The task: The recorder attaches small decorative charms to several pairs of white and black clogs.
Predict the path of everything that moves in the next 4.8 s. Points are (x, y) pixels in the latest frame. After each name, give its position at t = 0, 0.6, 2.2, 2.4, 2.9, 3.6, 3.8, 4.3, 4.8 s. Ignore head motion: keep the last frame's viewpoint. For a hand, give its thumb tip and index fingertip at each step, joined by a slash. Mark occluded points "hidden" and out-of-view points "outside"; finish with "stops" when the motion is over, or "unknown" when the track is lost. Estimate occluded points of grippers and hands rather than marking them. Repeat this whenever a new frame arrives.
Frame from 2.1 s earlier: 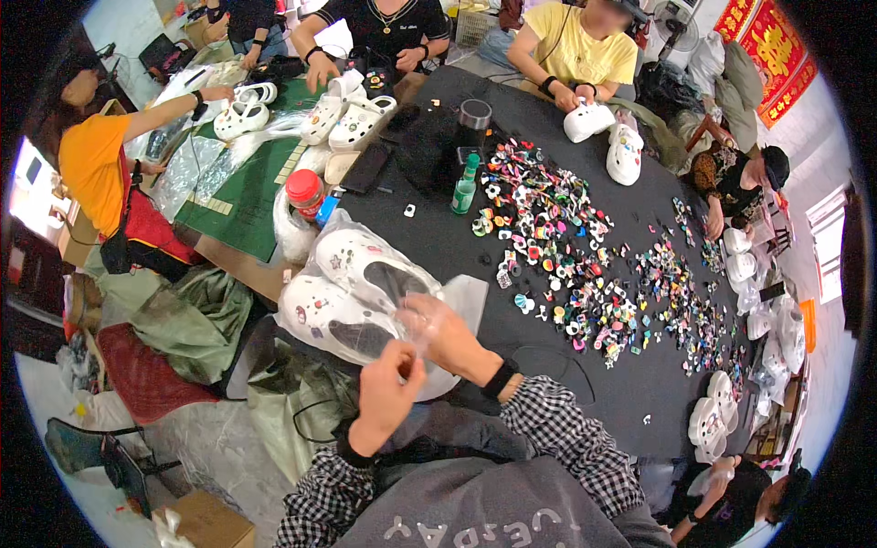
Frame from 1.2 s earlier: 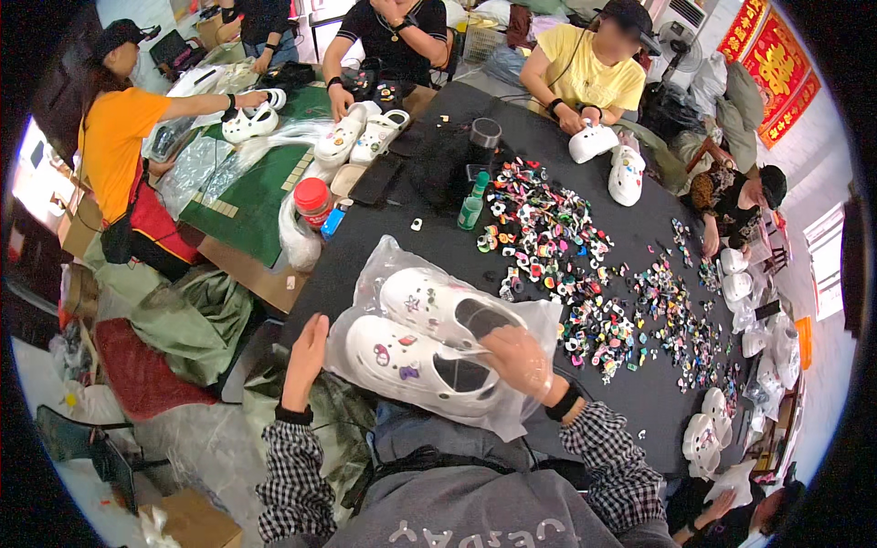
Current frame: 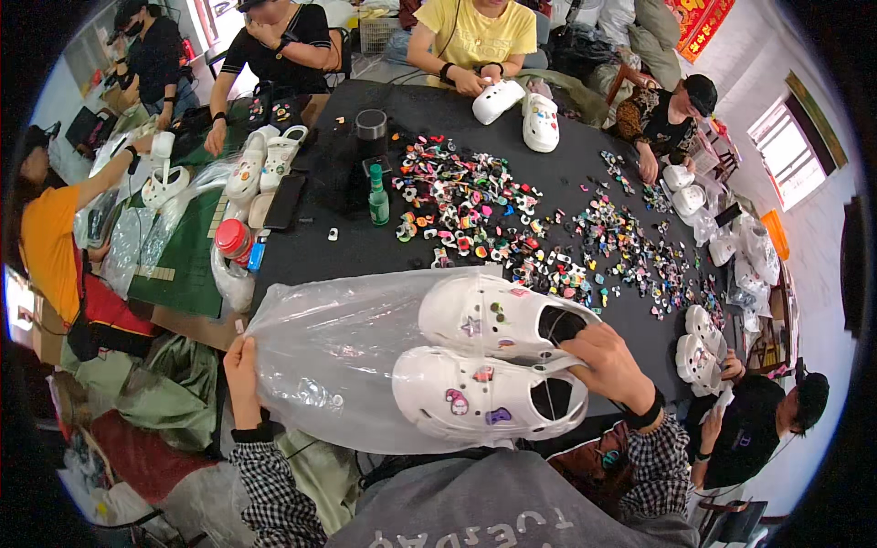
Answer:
white clog with purple controller charm: (482, 395) (533, 328) (330, 334) (326, 340) (334, 338) (345, 339) (343, 341) (358, 336) (369, 333)
white clog with star charm: (502, 318) (556, 270) (398, 322) (383, 328) (391, 333) (427, 352) stops
translucent plastic bag: (363, 359) (331, 328) (209, 200) stops
left hand: (251, 339)/(257, 345) (245, 361)/(244, 349) (266, 322)/(266, 309) (304, 358)/(296, 338) (311, 362)/(300, 326) (321, 376)/(318, 356) (328, 360)/(330, 349) (341, 334)/(358, 331) (353, 332)/(359, 343)
right hand: (568, 367)/(565, 349) (618, 322)/(610, 310) (370, 396)/(360, 372) (397, 368)/(389, 347) (404, 334)/(388, 306) (458, 375)/(452, 348) (480, 378)/(477, 355) (521, 365)/(519, 344) (478, 298)/(472, 291)

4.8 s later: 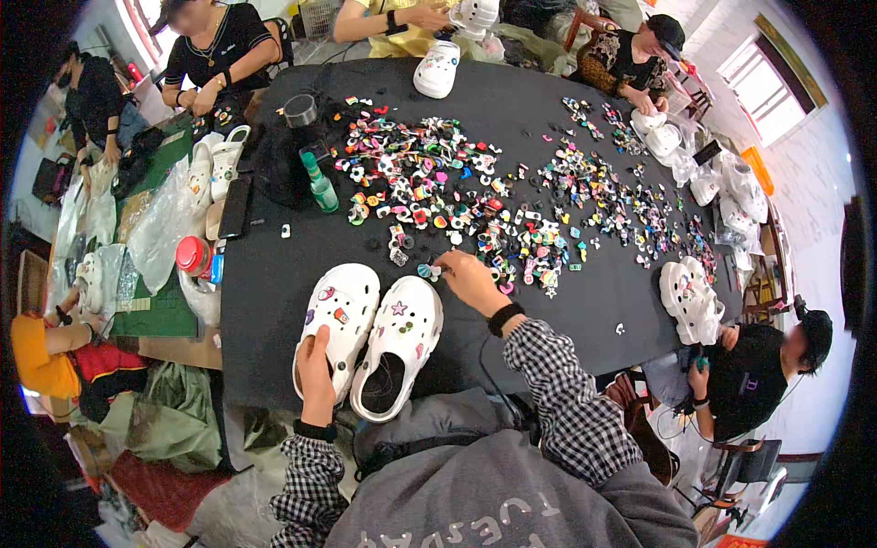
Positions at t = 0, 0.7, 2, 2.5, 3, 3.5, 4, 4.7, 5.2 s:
right hand: (446, 270)/(438, 264) (472, 265)/(476, 253) (468, 220)/(463, 215) (469, 222)/(462, 216) (490, 224)/(480, 223) (476, 232)/(473, 220) (482, 226)/(481, 227) stops

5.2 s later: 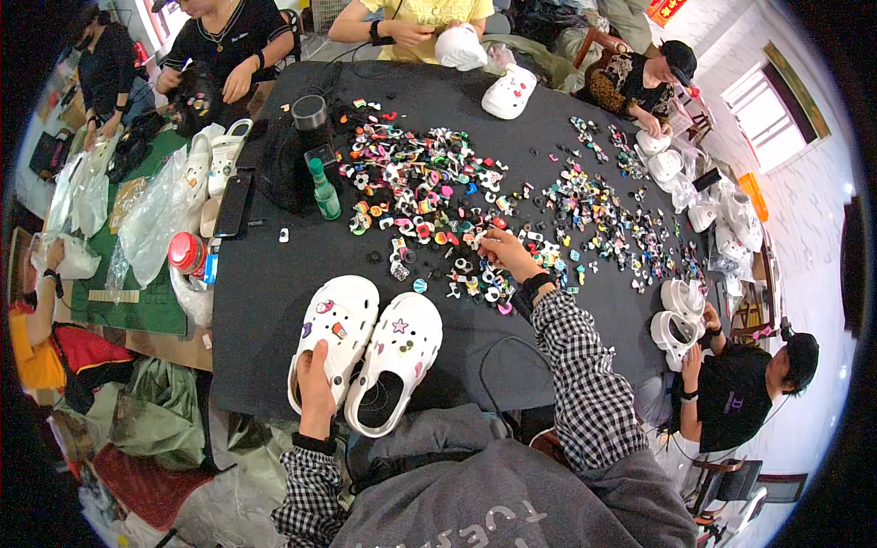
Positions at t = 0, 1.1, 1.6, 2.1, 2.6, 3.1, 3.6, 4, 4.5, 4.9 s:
pink shoe charm: hidden (483, 255) (445, 266) (354, 310) (363, 318) (364, 314) (365, 313) hidden hidden hidden
left hand: (320, 342)/(328, 340) (341, 354)/(339, 347) (330, 337)/(342, 332) (334, 340)/(346, 331) (342, 341)/(353, 333) (345, 341)/(356, 333) (346, 339)/(356, 333) (346, 346)/(354, 338) stops
right hand: (482, 239)/(481, 244) (484, 262)/(484, 257) (449, 272)/(443, 269) (357, 317)/(353, 307) (362, 320)/(359, 313) (359, 314)/(357, 307) (361, 315)/(356, 304) (364, 316)/(338, 275) stops

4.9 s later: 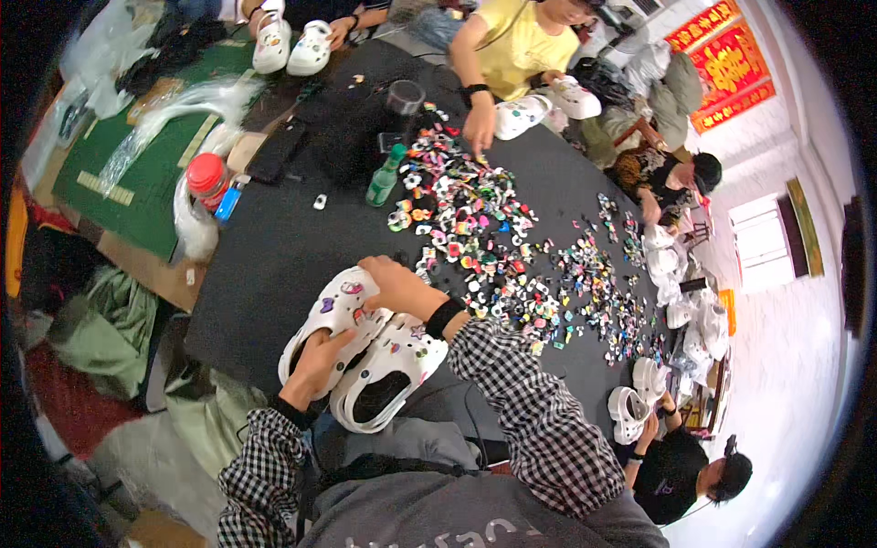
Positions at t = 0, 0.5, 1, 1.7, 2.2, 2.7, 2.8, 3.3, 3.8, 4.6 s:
red bow shoe charm: hidden hidden hidden hidden hidden hidden hidden (526, 291) (505, 308) (424, 346)
left hand: (351, 335)/(350, 326) (344, 329)/(349, 322) (331, 339)/(332, 326) (326, 377)/(316, 339) (348, 385)/(355, 367) (373, 401)/(379, 384) (374, 401)/(379, 386) (372, 397)/(372, 383) (390, 393)/(390, 374) (409, 367)/(414, 372)
right hand: (367, 307)/(363, 265) (392, 336)/(391, 301) (421, 339)/(416, 326) (540, 302)/(535, 296) (512, 275)/(513, 259) (522, 282)/(522, 273) (530, 286)/(530, 278) (523, 293)/(526, 289) (510, 317)/(504, 307) (431, 351)/(434, 342)

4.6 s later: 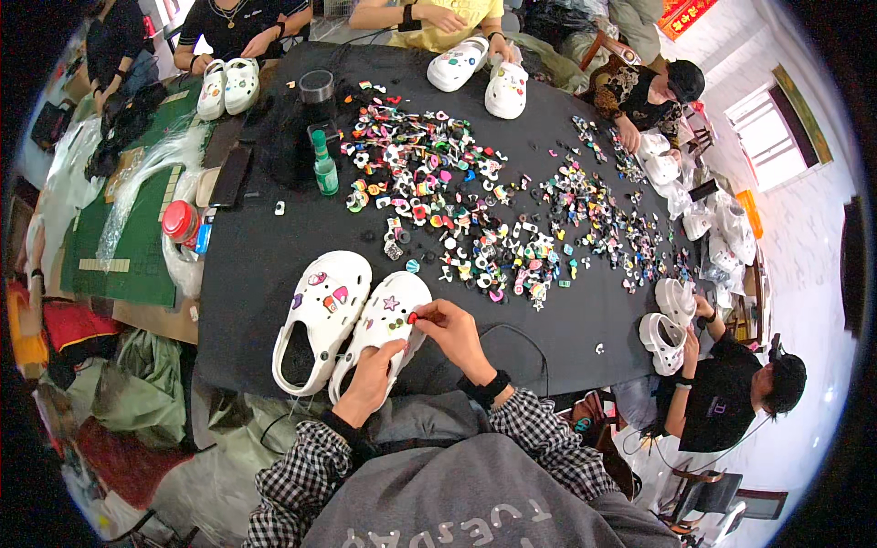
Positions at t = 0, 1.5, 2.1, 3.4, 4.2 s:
left hand: (399, 342)/(408, 346) (385, 341)/(394, 335) (383, 340)/(390, 339) (391, 344)/(379, 357) (372, 344)/(388, 333)
right hand: (420, 321)/(422, 312) (402, 322)/(408, 273) (467, 296)/(470, 280) (525, 225)/(522, 216) (489, 275)/(489, 268)

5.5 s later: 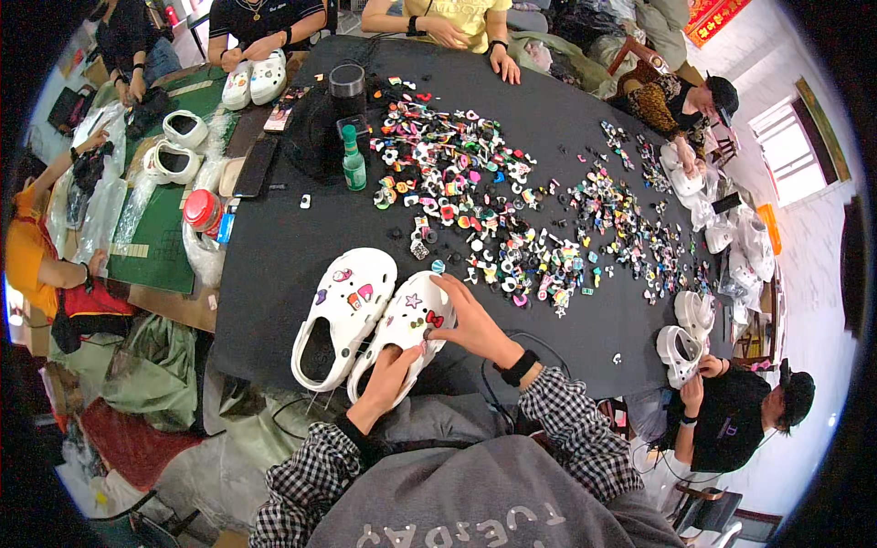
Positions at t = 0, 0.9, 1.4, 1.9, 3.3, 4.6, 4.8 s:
left hand: (418, 348)/(422, 346) (423, 348)/(426, 343) (326, 360)/(341, 367) (329, 341)/(328, 325) (327, 316)/(330, 328) (327, 314)/(336, 318) (326, 315)/(336, 312)
right hand: (433, 334)/(437, 278) (431, 336)/(434, 276) (436, 335)/(436, 275) (435, 338)/(433, 276) (509, 228)/(507, 225) (518, 230)/(518, 225) (510, 240)/(508, 235)

